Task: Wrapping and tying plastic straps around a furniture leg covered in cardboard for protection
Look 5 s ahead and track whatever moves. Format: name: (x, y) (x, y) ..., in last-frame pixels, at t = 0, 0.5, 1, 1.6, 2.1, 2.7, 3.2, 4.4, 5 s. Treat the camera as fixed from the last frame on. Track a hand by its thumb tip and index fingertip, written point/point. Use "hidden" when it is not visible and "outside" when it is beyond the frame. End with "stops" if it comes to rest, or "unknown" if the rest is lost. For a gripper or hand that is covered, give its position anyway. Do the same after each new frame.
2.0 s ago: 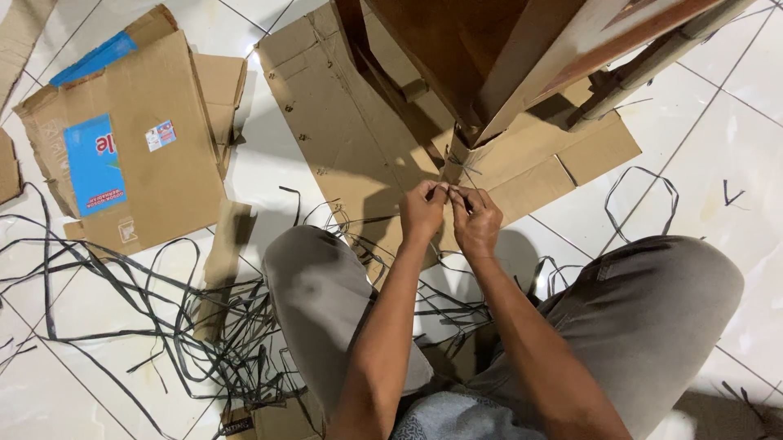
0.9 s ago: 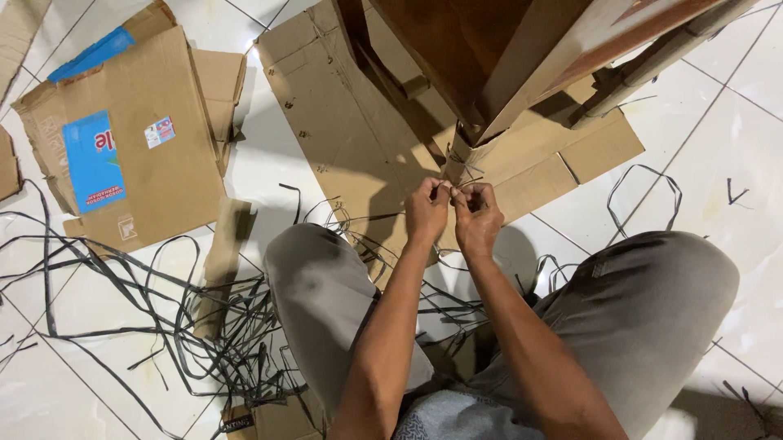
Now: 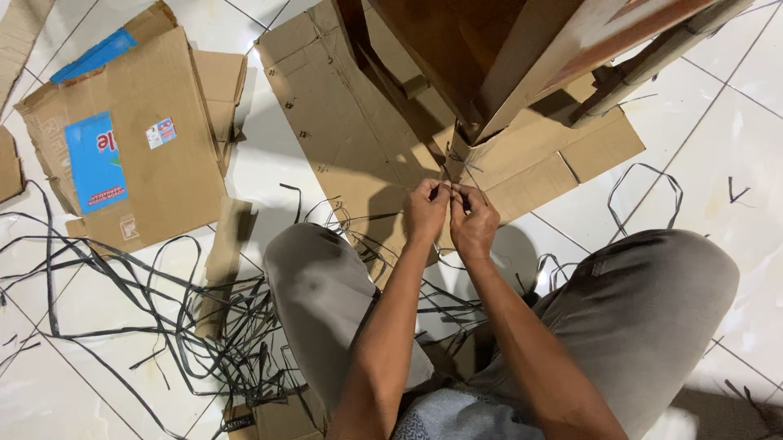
right hand: (458, 194)/(452, 188) (459, 194)/(462, 191) (455, 195)/(453, 188) (456, 187)/(457, 187) (462, 186)/(460, 194) (462, 188)/(459, 197) (456, 186)/(456, 193) (469, 184)/(465, 199) (459, 192)/(457, 208)

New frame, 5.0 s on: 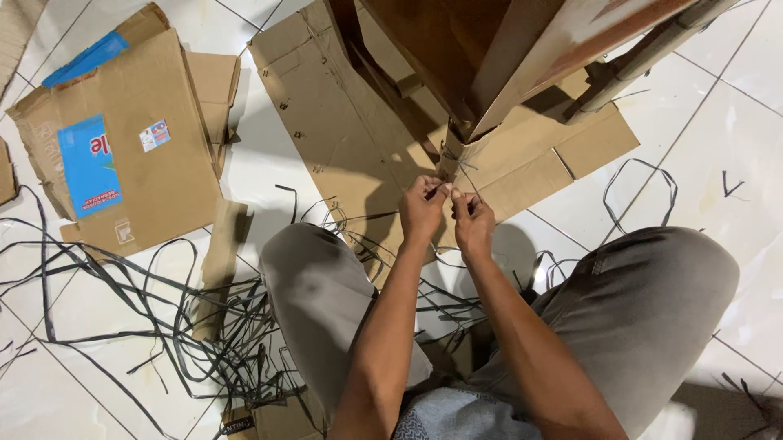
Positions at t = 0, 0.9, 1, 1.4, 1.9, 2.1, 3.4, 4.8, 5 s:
left hand: (449, 186)/(440, 187) (454, 189)/(438, 178) (453, 184)/(438, 178) (447, 182)/(442, 183) (425, 179)/(423, 182) (432, 184)/(431, 186) (432, 183)/(432, 188) (442, 187)/(444, 189) (443, 188)/(445, 189)
right hand: (456, 191)/(455, 207) (460, 197)/(454, 205) (455, 198)/(451, 205) (452, 198)/(448, 204) (455, 198)/(450, 190) (454, 196)/(450, 185) (451, 196)/(443, 187) (452, 190)/(457, 189) (453, 187)/(460, 191)

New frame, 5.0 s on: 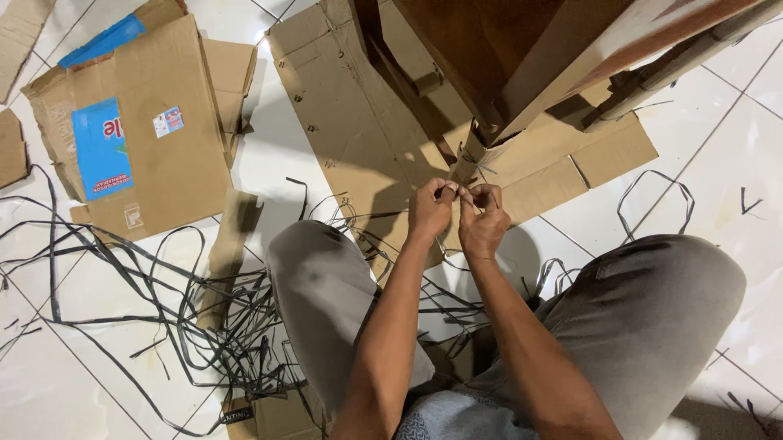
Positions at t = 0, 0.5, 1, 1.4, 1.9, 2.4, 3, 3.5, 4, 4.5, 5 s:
short black plastic strap: (460, 188) (460, 185) (457, 185) (458, 185) (458, 185) (459, 184) (456, 188) (449, 200) (484, 194) stops
left hand: (453, 188)/(454, 189) (452, 186)/(453, 190) (450, 186)/(451, 190) (452, 185)/(452, 188) (453, 190)/(456, 185) (448, 184)/(447, 184) (442, 181)/(440, 183) (445, 186)/(435, 181) (406, 207)/(412, 197) (397, 251)/(397, 251) (401, 261)/(398, 262)
right hand: (463, 187)/(471, 192) (464, 191)/(461, 185) (460, 194)/(457, 185) (464, 192)/(461, 185) (463, 190)/(461, 188) (467, 190)/(466, 190) (467, 200)/(466, 206) (451, 222)/(452, 227) (450, 254)/(450, 251) (441, 272)/(436, 267) (439, 267)/(433, 263)

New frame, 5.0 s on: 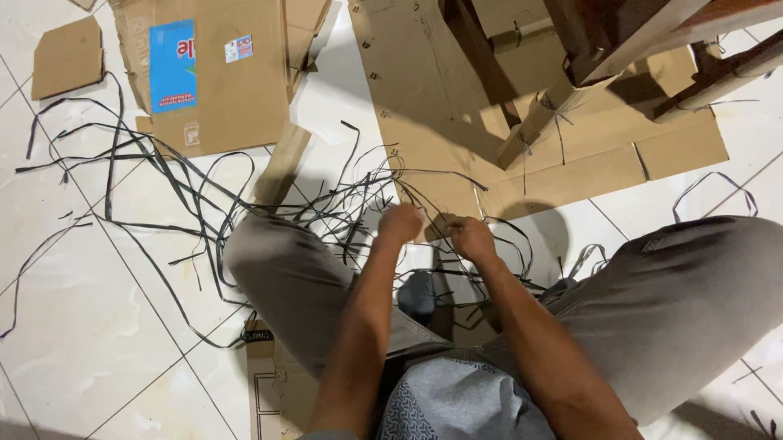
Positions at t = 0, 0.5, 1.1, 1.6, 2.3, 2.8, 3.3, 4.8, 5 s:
black plastic strap: (431, 213) (415, 198) (422, 203) (424, 204) (431, 204) (424, 204) (433, 197) (550, 154) (517, 141)
left hand: (418, 219)/(415, 221) (405, 177)/(399, 164) (388, 190)/(390, 181) (399, 193)/(401, 179) (428, 188)/(415, 196) (406, 178)/(403, 176) (429, 191)/(422, 187) (473, 143)/(471, 141) (475, 136)/(479, 140)
right hand: (454, 230)/(448, 227) (436, 221)/(430, 212) (448, 223)/(451, 222) (443, 249)/(446, 240) (435, 201)/(434, 199) (457, 224)/(455, 221) (439, 201)/(433, 194) (573, 173)/(570, 178) (555, 142)/(553, 144)

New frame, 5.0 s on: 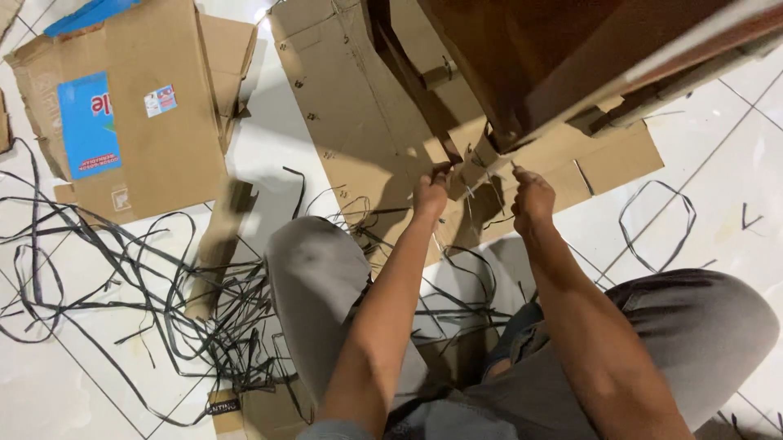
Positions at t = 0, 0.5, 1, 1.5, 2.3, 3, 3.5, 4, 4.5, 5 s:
black plastic strap: (483, 174) (471, 178) (463, 183) (472, 202) (466, 215) stops
left hand: (441, 171)/(445, 173) (459, 179)/(454, 167) (447, 177)/(440, 188) (457, 200)/(452, 200) (468, 211)/(465, 209) (456, 225)/(455, 219) (463, 226)/(462, 221) (456, 221)/(455, 218) (458, 218)/(457, 217) (449, 205)/(456, 211)
right hand: (522, 173)/(520, 175) (494, 186)/(495, 184) (503, 181)/(501, 192) (500, 198)/(498, 202) (467, 229)/(467, 227) (464, 214)/(468, 214) (469, 212)/(472, 213) (464, 222)/(465, 218) stops

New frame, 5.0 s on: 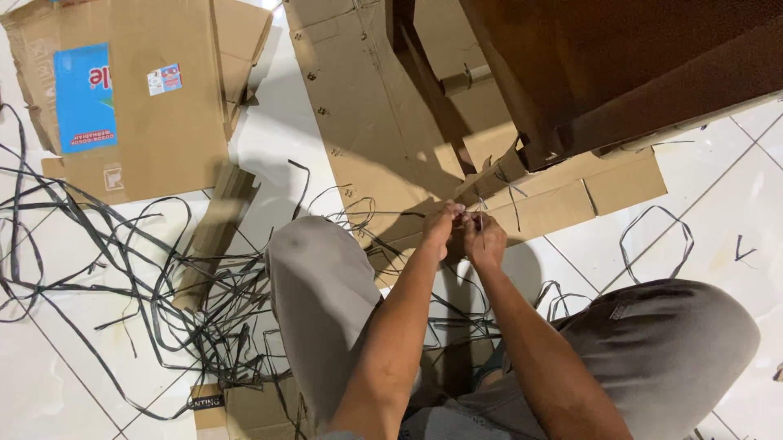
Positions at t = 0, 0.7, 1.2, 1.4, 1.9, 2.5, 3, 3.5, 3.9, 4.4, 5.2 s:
left hand: (455, 202)/(460, 209) (460, 217)/(465, 212) (450, 210)/(446, 211) (443, 206)/(443, 209) (440, 200)/(441, 204) (458, 217)/(458, 212) (460, 225)/(460, 218) (455, 223)/(457, 219) (455, 206)/(457, 206) (463, 205)/(453, 209) (457, 208)/(456, 216)
right hand: (468, 216)/(471, 222) (466, 220)/(472, 219) (467, 221)/(473, 222) (470, 220)/(477, 219) (468, 224)/(472, 224) (460, 231)/(457, 230) (467, 210)/(469, 213) (464, 216)/(469, 214) stops

